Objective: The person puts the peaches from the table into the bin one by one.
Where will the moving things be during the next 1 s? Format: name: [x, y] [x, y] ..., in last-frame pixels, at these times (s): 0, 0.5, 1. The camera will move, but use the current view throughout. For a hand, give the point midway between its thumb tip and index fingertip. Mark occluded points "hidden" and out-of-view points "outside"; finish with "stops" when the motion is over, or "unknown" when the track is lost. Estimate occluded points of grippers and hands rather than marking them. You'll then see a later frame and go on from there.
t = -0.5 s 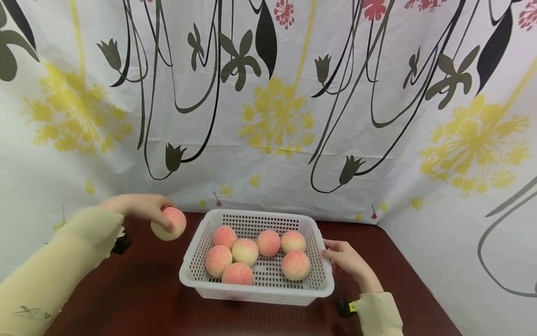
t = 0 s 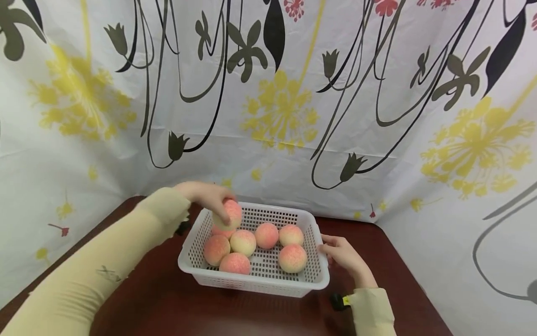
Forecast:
pink and yellow peach: [227, 216] [269, 255] [270, 266]
left hand: [239, 215] [275, 258] [281, 271]

